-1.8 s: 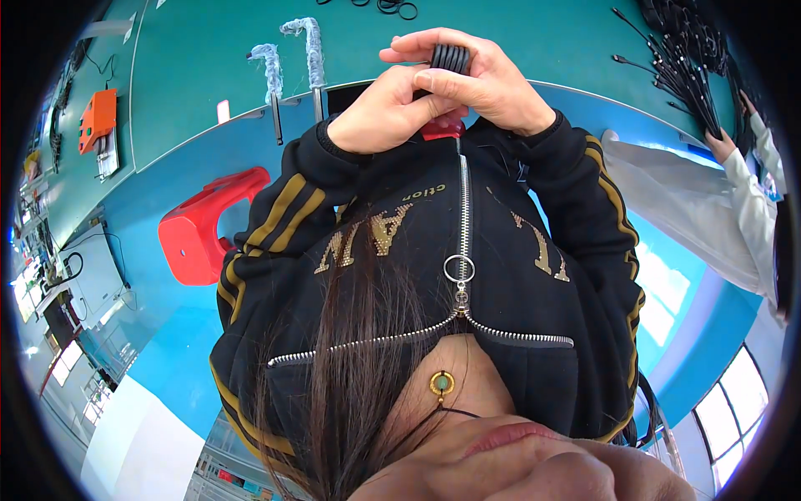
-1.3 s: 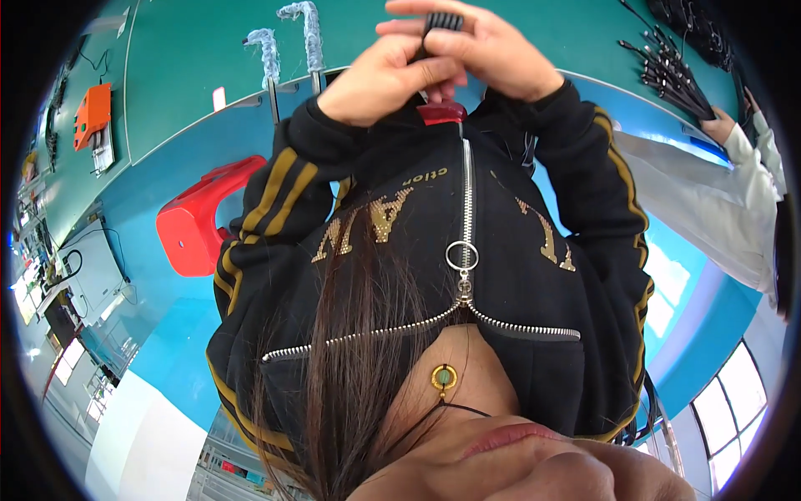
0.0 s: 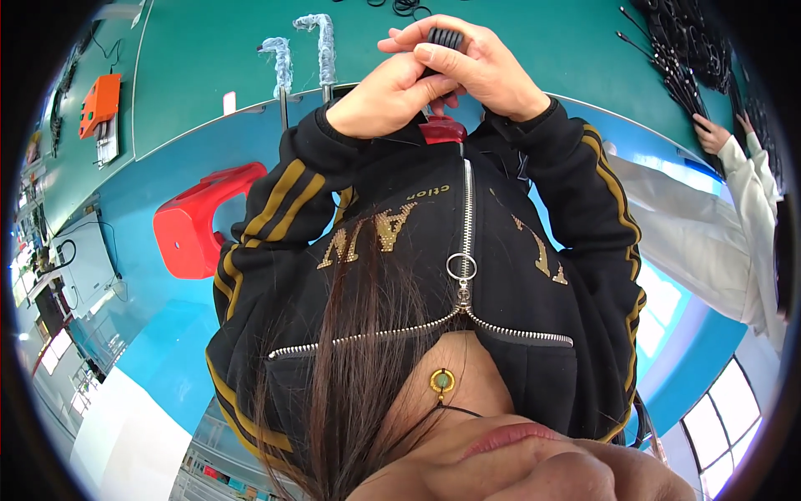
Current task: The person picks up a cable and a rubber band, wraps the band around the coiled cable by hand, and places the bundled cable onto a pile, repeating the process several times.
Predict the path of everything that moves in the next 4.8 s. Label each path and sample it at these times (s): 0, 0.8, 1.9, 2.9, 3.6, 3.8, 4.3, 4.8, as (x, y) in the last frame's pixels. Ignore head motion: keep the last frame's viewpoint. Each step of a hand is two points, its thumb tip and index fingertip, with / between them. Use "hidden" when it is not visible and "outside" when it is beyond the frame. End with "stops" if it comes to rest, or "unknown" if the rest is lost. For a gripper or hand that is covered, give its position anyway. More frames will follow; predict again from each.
black cable: (443, 43) (288, 48) (376, 43) (406, 50) (413, 45) (418, 48) (428, 47) (429, 39)
black rubber band: hidden outside (412, 74) (405, 63) (411, 52) (415, 49) (427, 46) hidden
left hand: (450, 79)/(459, 86) (302, 56)/(326, 61) (384, 58)/(401, 70) (406, 74)/(420, 93) (407, 58)/(431, 65) (389, 53)/(409, 49) (408, 62)/(419, 60) (416, 62)/(420, 51)
right hand: (422, 51)/(401, 43) outside (429, 58)/(416, 64) (429, 62)/(399, 32) (418, 32)/(403, 18) (437, 28)/(428, 23) (440, 22)/(427, 15) (426, 39)/(418, 26)

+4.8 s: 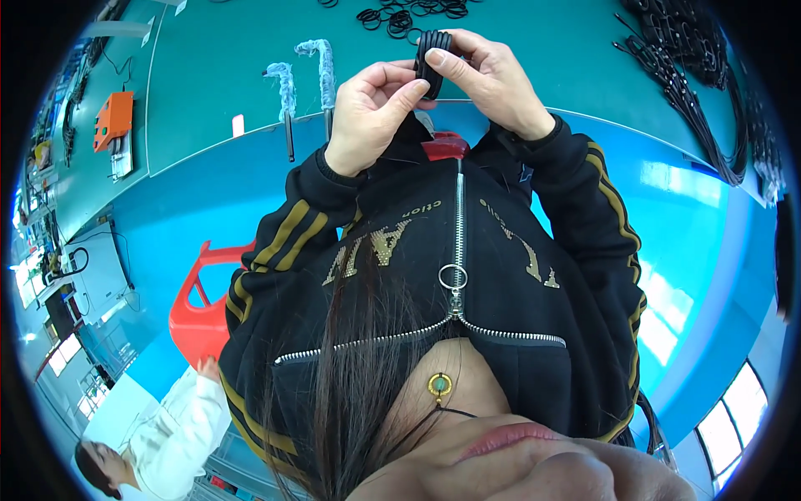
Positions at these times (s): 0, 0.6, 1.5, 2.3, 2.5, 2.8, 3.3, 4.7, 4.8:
black cable: (432, 63) (621, 34) (727, 87) hidden hidden hidden hidden hidden hidden
black cable: hidden hidden hidden hidden outside hidden hidden (448, 109) (454, 116)
left hand: (420, 87)/(424, 75) (446, 79)/(456, 75) (431, 83)/(434, 88) (268, 112)/(270, 102) (247, 77)/(250, 66) outside unknown
right hand: (429, 63)/(421, 50) (621, 52)/(613, 35) (729, 85)/(734, 89) outside outside unknown

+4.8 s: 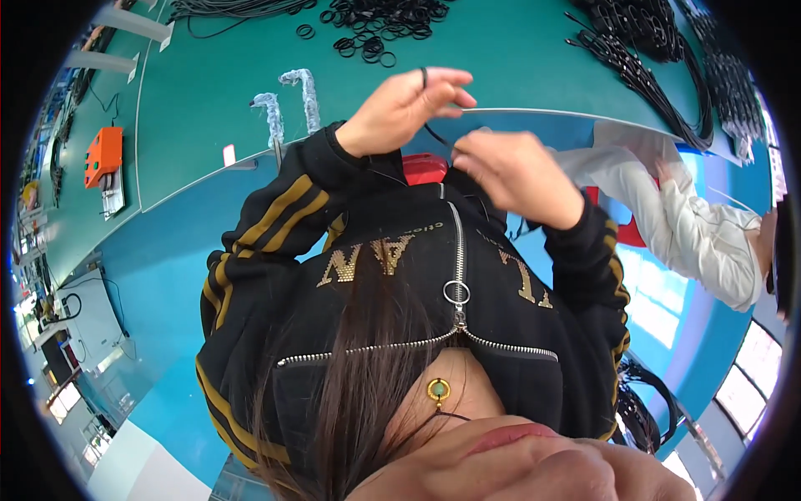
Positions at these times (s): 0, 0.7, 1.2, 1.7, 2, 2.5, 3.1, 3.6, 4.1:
black cable: (428, 123) (422, 108) (421, 127) (440, 139) (428, 129) (424, 95) (438, 127) (401, 79) (436, 112)
left hand: (442, 69)/(472, 79) (442, 89)/(462, 72) (440, 96)/(480, 106) (453, 124)/(480, 127) (444, 112)/(476, 125) (438, 74)/(457, 65) (456, 122)/(477, 114) (402, 49)/(435, 39) (450, 105)/(470, 98)
right hand: (466, 157)/(458, 148) (474, 164)/(468, 151) (460, 125)/(452, 119) (474, 117)/(470, 108) (461, 121)/(456, 116) (467, 177)/(468, 167) (472, 100)/(471, 89) (464, 165)/(457, 148) (475, 95)/(468, 79)

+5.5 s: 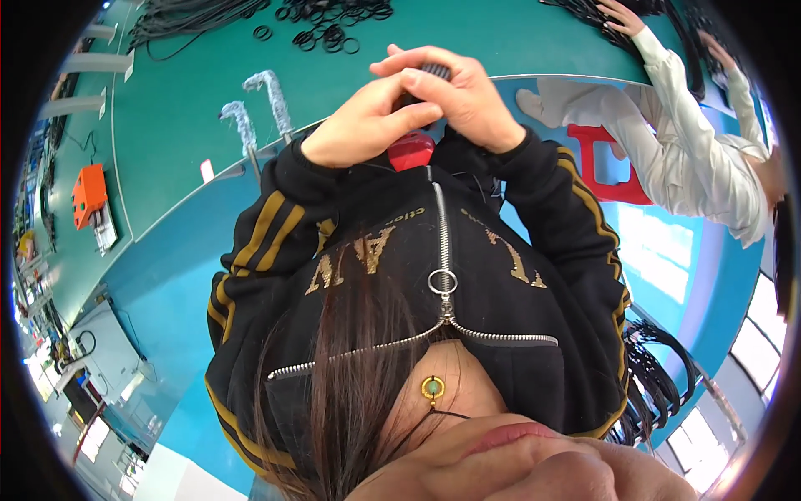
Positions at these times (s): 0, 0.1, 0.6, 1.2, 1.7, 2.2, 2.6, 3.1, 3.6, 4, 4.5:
black cable: (428, 78) (426, 82) (410, 81) (337, 76) (370, 55) (384, 61) (407, 68) (408, 71) (406, 65) (412, 64) (419, 60)
black rubber band: hidden hidden hidden outside (394, 63) (410, 78) (425, 47) (399, 76) (397, 65) (410, 64) (419, 59)
left hand: (432, 108)/(436, 101) (430, 116)/(434, 111) (416, 116)/(426, 114) (354, 89)/(364, 93) (386, 60)/(394, 55) (395, 60)/(402, 71) (418, 79)/(415, 91) (411, 88)/(422, 101) (414, 83)/(428, 92) (383, 70)/(399, 67) (422, 91)/(418, 70)
right hand: (408, 76)/(387, 68) (404, 81)/(383, 70) (380, 91)/(357, 76) outside (405, 61)/(403, 68) (429, 90)/(402, 72) (454, 70)/(405, 11) (426, 83)/(398, 64) (413, 52)/(395, 44) (426, 43)/(410, 37) (427, 35)/(419, 29)

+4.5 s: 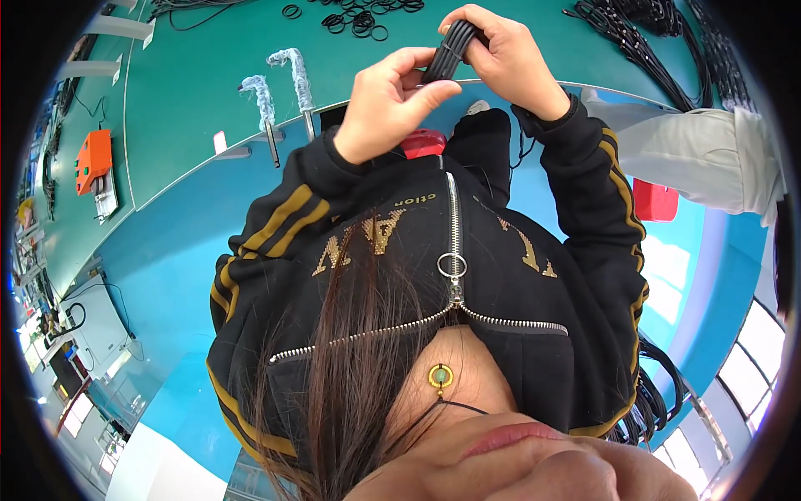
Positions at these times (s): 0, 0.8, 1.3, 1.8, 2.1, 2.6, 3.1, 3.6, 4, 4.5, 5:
black cable: (449, 53) (450, 19) outside outside outside hidden hidden hidden hidden hidden hidden
black cable: hidden hidden hidden hidden hidden outside hidden (440, 2) (447, 69) (436, 80) (423, 107)
left hand: (449, 81)/(446, 62) (440, 65)/(427, 33) (408, 78)/(408, 66) (408, 78)/(409, 68) (376, 93)/(378, 79) (292, 95)/(297, 78) outside (240, 33)/(234, 43) (432, 86)/(413, 89) (442, 133)/(456, 170) (441, 83)/(469, 81)
right hand: (460, 29)/(453, 23) (448, 20)/(453, 3) outside outside outside outside unknown

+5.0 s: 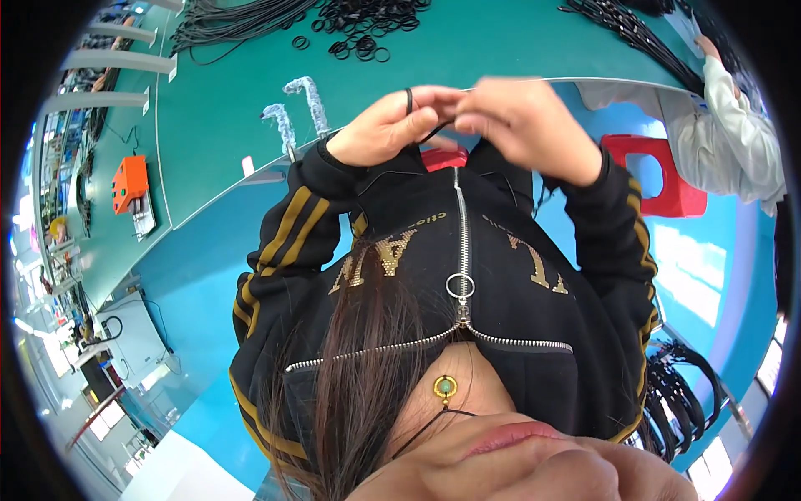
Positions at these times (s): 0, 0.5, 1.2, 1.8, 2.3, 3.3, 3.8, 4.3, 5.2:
black cable: (423, 119) (397, 93) (411, 84) (415, 89) (436, 111) (390, 70) (425, 104) (435, 96) (441, 104)
left hand: (433, 94)/(464, 89) (400, 52)/(441, 41) (424, 61)/(456, 51) (394, 34)/(450, 44) (450, 102)/(477, 93) (405, 54)/(419, 29) (447, 105)/(472, 102) (457, 109)/(464, 121) (459, 123)/(487, 121)
right hand: (470, 128)/(466, 118) (461, 164)/(451, 154) (476, 152)/(472, 142) (465, 136)/(461, 136) (489, 83)/(481, 76) (482, 153)/(469, 136) (446, 77)/(426, 71) (434, 95)/(403, 87) (451, 120)/(397, 78)

